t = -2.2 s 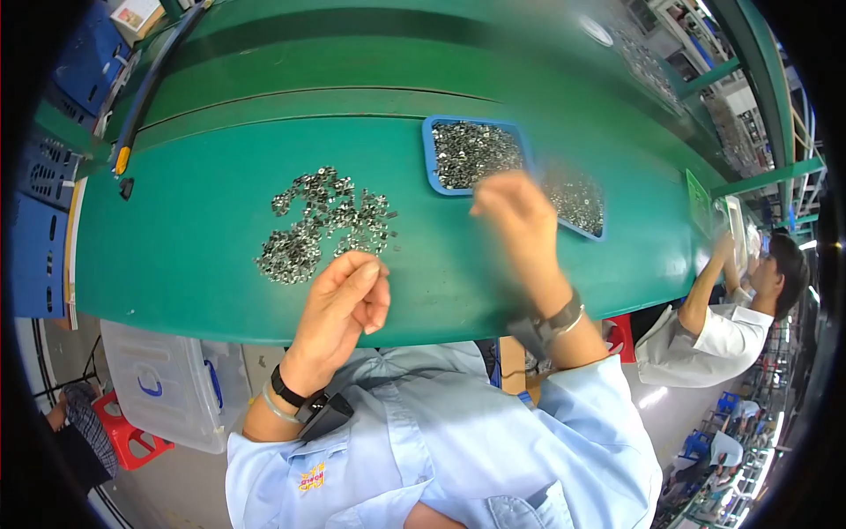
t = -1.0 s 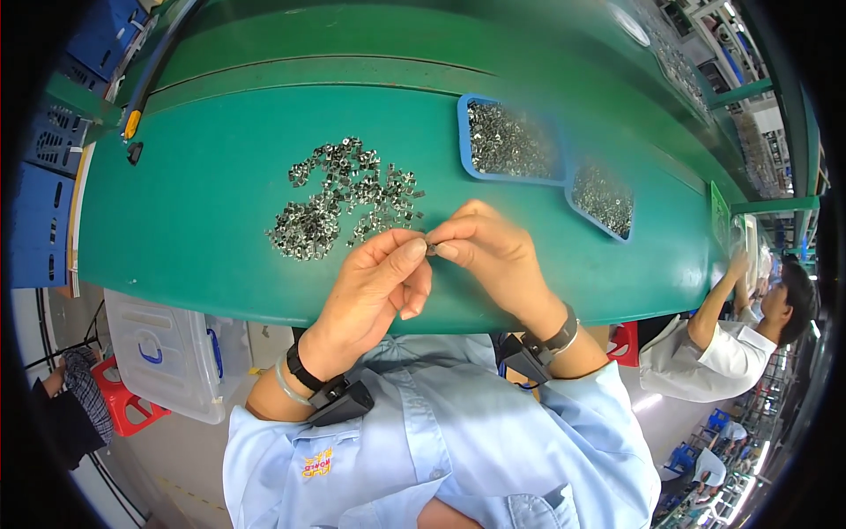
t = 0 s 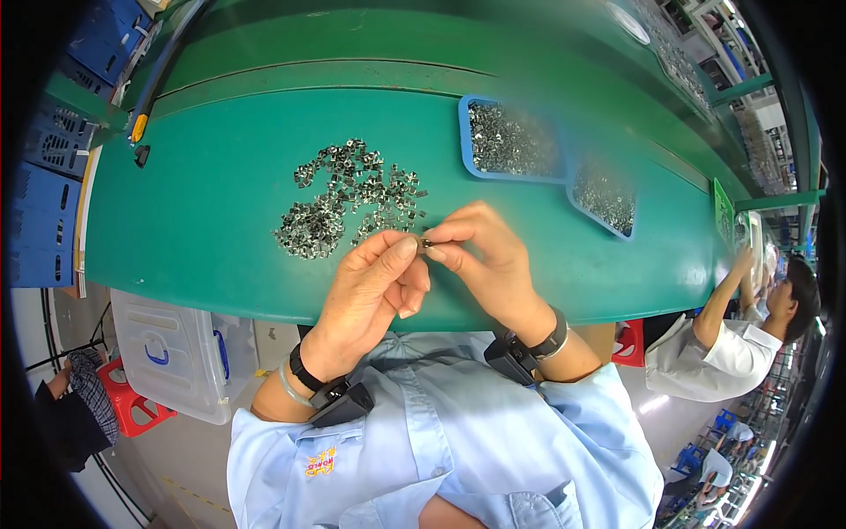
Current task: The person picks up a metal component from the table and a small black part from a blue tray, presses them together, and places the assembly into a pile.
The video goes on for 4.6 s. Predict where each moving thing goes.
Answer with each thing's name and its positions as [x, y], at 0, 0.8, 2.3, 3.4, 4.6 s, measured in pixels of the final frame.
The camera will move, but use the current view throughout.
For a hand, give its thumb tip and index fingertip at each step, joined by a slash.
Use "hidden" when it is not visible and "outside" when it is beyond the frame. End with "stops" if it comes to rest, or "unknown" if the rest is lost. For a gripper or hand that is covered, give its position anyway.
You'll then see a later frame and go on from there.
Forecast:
left hand: [403, 241]/[420, 251] [409, 250]/[419, 249] [411, 260]/[414, 261] [392, 250]/[404, 247] [402, 247]/[419, 244]
right hand: [430, 256]/[431, 237] [429, 262]/[428, 245] [427, 265]/[424, 253] [496, 190]/[495, 179] [422, 264]/[420, 242]

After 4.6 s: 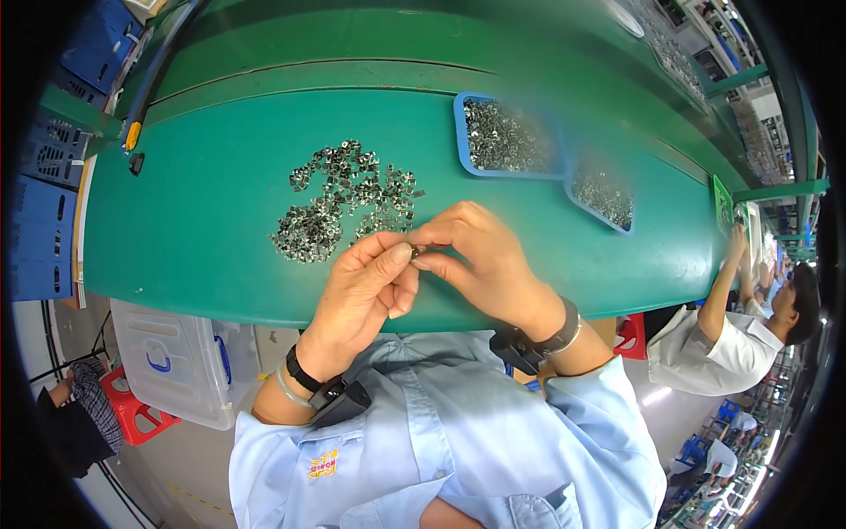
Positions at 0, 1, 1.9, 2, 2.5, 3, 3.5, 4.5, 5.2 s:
small black and metal part: [415, 251] [417, 255] [412, 256] [407, 255] [405, 258] [410, 263] [411, 273] [425, 263] hidden
left hand: [401, 248]/[418, 244] [401, 252]/[415, 254] [396, 252]/[409, 252] [394, 254]/[403, 252] [394, 255]/[395, 258] [392, 257]/[400, 265] [395, 268]/[402, 273] [403, 255]/[414, 268] [368, 252]/[381, 257]
right hand: [422, 264]/[418, 243] [431, 262]/[430, 248] [420, 264]/[418, 252] [415, 264]/[412, 253] [409, 265]/[409, 250] [416, 271]/[420, 259] [419, 279]/[419, 268] [427, 269]/[432, 264] [432, 200]/[431, 187]

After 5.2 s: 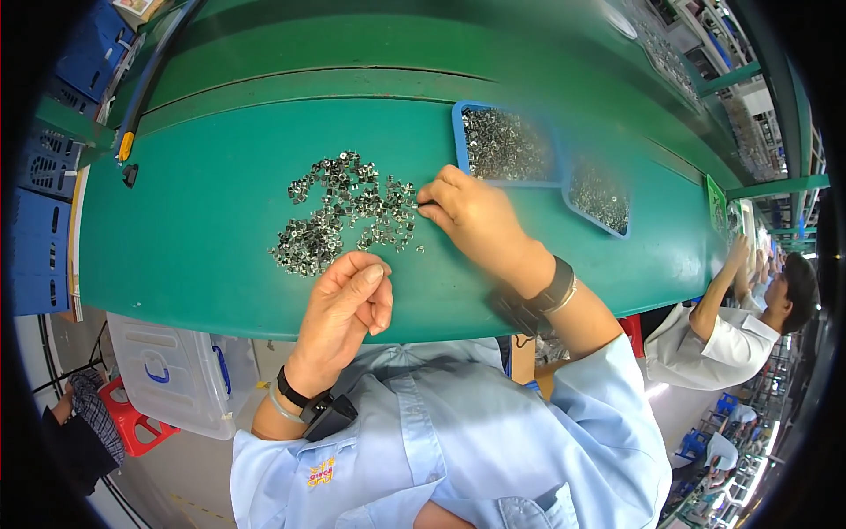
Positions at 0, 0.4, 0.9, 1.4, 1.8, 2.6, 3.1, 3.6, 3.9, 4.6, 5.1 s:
small black and metal part: [418, 204] [430, 253] [420, 277] [414, 278] [414, 279] [412, 288] [425, 285] [425, 296] [423, 294] [427, 298] hidden
left hand: [370, 266]/[383, 269] [414, 250]/[419, 251] [404, 270]/[424, 269] [401, 274]/[410, 274] [400, 273]/[410, 278] [400, 281]/[402, 286] [405, 279]/[413, 284] [408, 287]/[407, 296] [409, 284]/[409, 293] [417, 289]/[419, 296] [351, 260]/[365, 262]
right hand: [431, 211]/[429, 197] [438, 257]/[440, 242] [428, 286]/[430, 271] [427, 286]/[426, 272] [423, 285]/[426, 273] [417, 295]/[422, 285] [426, 292]/[430, 278] [429, 298]/[431, 291] [429, 297]/[430, 290] [428, 299]/[433, 291] [494, 179]/[496, 166]

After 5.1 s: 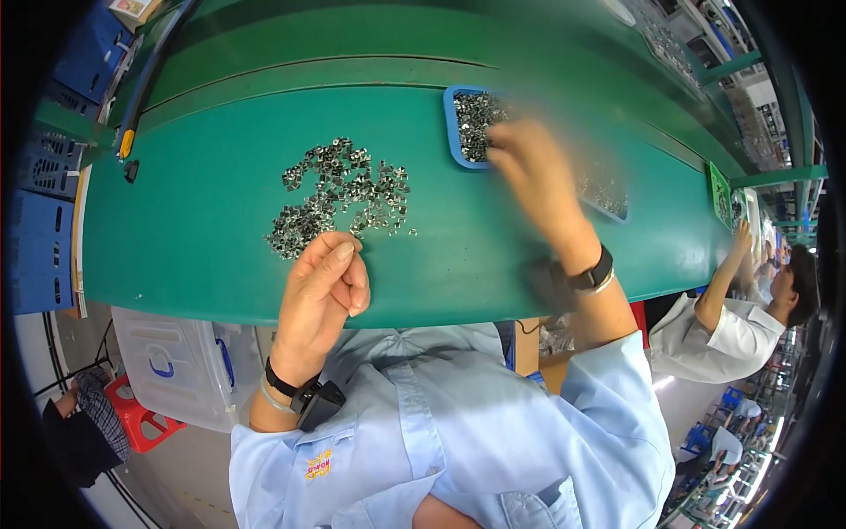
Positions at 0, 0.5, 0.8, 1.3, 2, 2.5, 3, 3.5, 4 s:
small black and metal part: hidden [416, 241] [411, 250] [414, 250] [410, 257] [417, 263] [407, 269] [405, 263] [409, 258]
left hand: [343, 243]/[357, 246] [384, 250]/[393, 251] [398, 247]/[409, 257] [394, 244]/[407, 256] [396, 250]/[405, 251] [394, 254]/[406, 258] [390, 261]/[397, 268] [395, 253]/[401, 260] [399, 254]/[406, 259]
right hand: [487, 161]/[488, 148] [427, 247]/[421, 234] [422, 259]/[420, 243] [422, 260]/[425, 245] [417, 268]/[422, 253] [417, 269]/[423, 254] [412, 276]/[416, 266] [415, 269]/[415, 259] [415, 268]/[417, 257]

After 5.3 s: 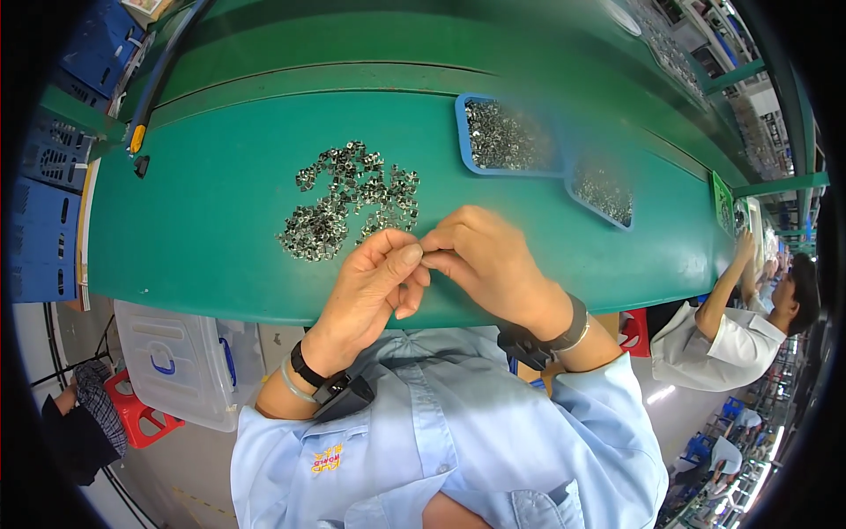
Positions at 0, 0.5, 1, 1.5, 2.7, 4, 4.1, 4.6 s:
small black and metal part: [423, 251] [420, 255] [418, 269] [423, 260] hidden hidden hidden hidden
left hand: [408, 245]/[420, 249] [407, 254]/[420, 256] [405, 262]/[409, 270] [404, 258]/[413, 267] [371, 249]/[390, 257] [411, 242]/[429, 249] stops
right hand: [431, 260]/[431, 244] [431, 264]/[434, 251] [425, 277]/[428, 263] [428, 270]/[431, 258] [514, 156]/[517, 146] [439, 258]/[442, 245] [439, 258]/[442, 246] [433, 262]/[438, 253]

